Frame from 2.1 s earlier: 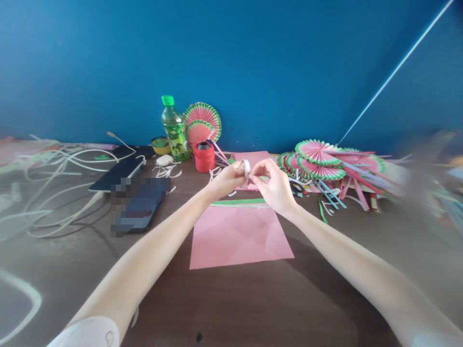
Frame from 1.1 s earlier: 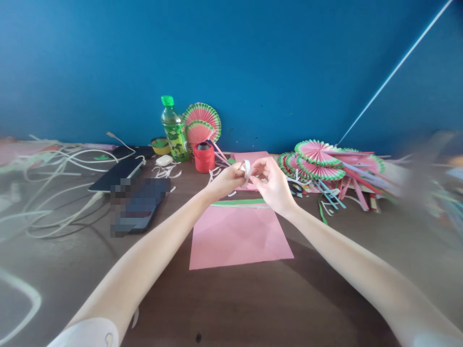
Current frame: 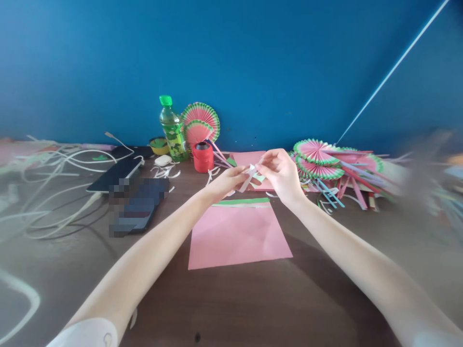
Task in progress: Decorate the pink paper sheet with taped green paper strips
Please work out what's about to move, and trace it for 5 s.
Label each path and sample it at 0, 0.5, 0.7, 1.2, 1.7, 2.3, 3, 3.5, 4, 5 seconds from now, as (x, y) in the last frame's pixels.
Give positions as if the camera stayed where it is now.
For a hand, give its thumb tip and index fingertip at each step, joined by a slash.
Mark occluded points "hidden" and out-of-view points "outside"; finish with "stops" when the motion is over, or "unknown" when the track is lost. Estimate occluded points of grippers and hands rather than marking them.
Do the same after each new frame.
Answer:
roll of white double-sided tape: (247, 179) (247, 181) (247, 180) (247, 186) (202, 178) (200, 178) stops
piece of white tape: hidden (259, 162) (258, 166) (258, 172) (236, 188) (236, 186) (234, 203) stops
left hand: (252, 175)/(259, 172) (250, 181)/(262, 175) (250, 183)/(262, 179) (249, 185)/(256, 189) (203, 190)/(203, 186) (228, 191)/(230, 194) (222, 203)/(223, 206) (226, 206)/(224, 208) stops
right hand: (257, 166)/(265, 160) (259, 164)/(262, 158) (261, 162)/(263, 164) (261, 160)/(264, 164) (244, 179)/(250, 179) (243, 183)/(248, 183) (245, 206)/(245, 206) stops

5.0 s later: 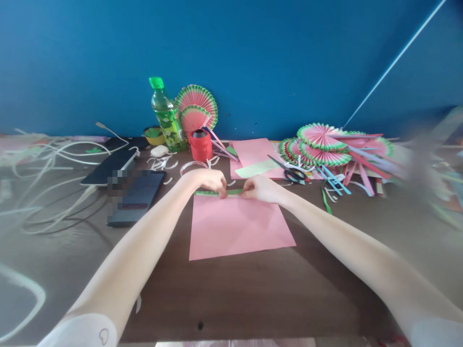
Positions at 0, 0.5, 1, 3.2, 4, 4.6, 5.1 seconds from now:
roll of white double-sided tape: (194, 168) (194, 168) (194, 168) (226, 180) (229, 177) (227, 174) (226, 172)
left hand: (227, 199)/(220, 198) (227, 199)/(218, 198) (217, 198)/(210, 199) (216, 191)/(216, 187) (225, 189)/(226, 185) (231, 176)/(231, 182) (235, 167)/(229, 172)
right hand: (243, 197)/(243, 197) (242, 197)/(244, 197) (243, 196)/(246, 195) (239, 179)/(235, 167) (241, 174)/(235, 168) (243, 170)/(245, 172) (245, 169)/(248, 173)

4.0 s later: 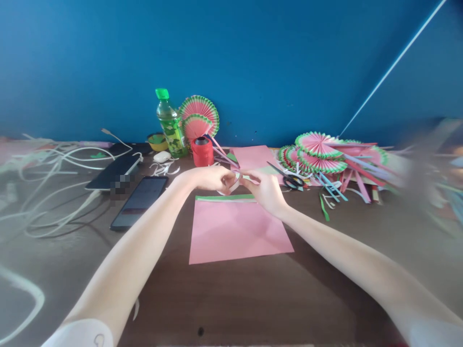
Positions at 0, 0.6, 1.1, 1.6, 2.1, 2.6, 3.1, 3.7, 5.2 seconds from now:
roll of white double-sided tape: (231, 183) (228, 181) (227, 179) (226, 180) (219, 173) (197, 189) stops
narrow green paper strip with tape: (233, 200) (233, 200) (233, 200) (233, 200) (233, 200) (233, 200) (233, 200) (233, 200) (222, 210)
left hand: (227, 194)/(227, 191) (233, 182)/(232, 188) (236, 173)/(230, 179) unknown
right hand: (242, 180)/(236, 175) (244, 177)/(246, 179) (246, 176)/(249, 179) (248, 174)/(253, 177) (243, 175)/(244, 178) (233, 197)/(237, 195) (237, 196)/(244, 196) (231, 195)/(232, 200) (231, 204)/(234, 206)

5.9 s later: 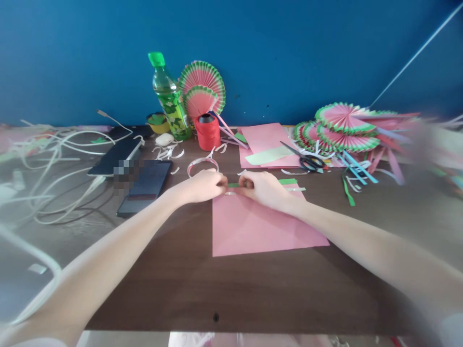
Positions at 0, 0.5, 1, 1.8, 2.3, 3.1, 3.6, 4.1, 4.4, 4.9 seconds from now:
narrow green paper strip with tape: (234, 194) (234, 193) (235, 191) (234, 194) (237, 189) (240, 184) stops
left hand: (222, 189)/(222, 195) (223, 188)/(222, 194) (225, 186)/(224, 192) (226, 192)/(228, 199) (234, 186)/(229, 191) (236, 196)/(241, 186) (234, 197)/(244, 189) (233, 197)/(245, 187) stops
right hand: (236, 190)/(244, 190) (236, 190)/(244, 190) (245, 188)/(242, 187) (237, 197)/(239, 198) (243, 190)/(241, 193) (247, 181)/(246, 185) (249, 177)/(251, 184) (248, 180)/(250, 185) stops

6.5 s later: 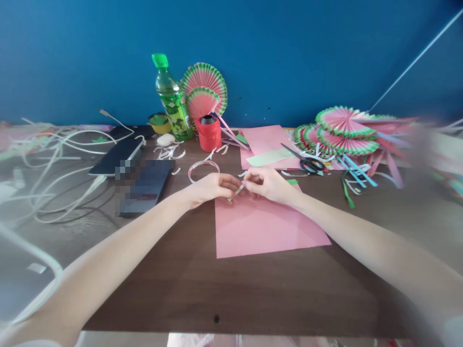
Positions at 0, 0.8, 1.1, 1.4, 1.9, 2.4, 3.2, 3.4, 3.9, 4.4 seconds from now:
left hand: (234, 197)/(244, 188) (236, 195)/(246, 185) (235, 190)/(245, 181) (235, 190)/(245, 180) (236, 193)/(246, 180) (234, 199)/(249, 181) (236, 195)/(242, 178) (237, 193)/(242, 179) (240, 193)/(244, 179) (238, 187)/(241, 183)

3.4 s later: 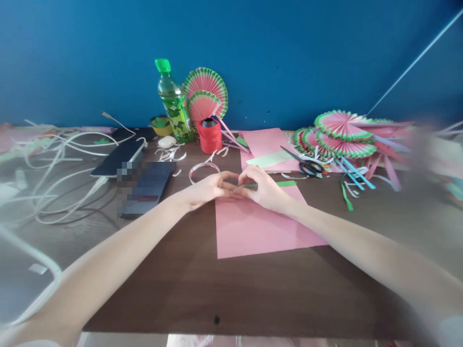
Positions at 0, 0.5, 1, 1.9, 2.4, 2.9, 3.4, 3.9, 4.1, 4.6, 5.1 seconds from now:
left hand: (237, 195)/(242, 181) (240, 195)/(244, 181) (238, 189)/(241, 185) (232, 191)/(235, 192) (238, 188)/(236, 192) (240, 191)/(239, 198) (239, 192)/(238, 203) stops
right hand: (238, 190)/(242, 188) (239, 188)/(244, 188) (247, 183)/(243, 185) (249, 181)/(242, 182) (247, 185)/(247, 191) (245, 189)/(245, 196) stops

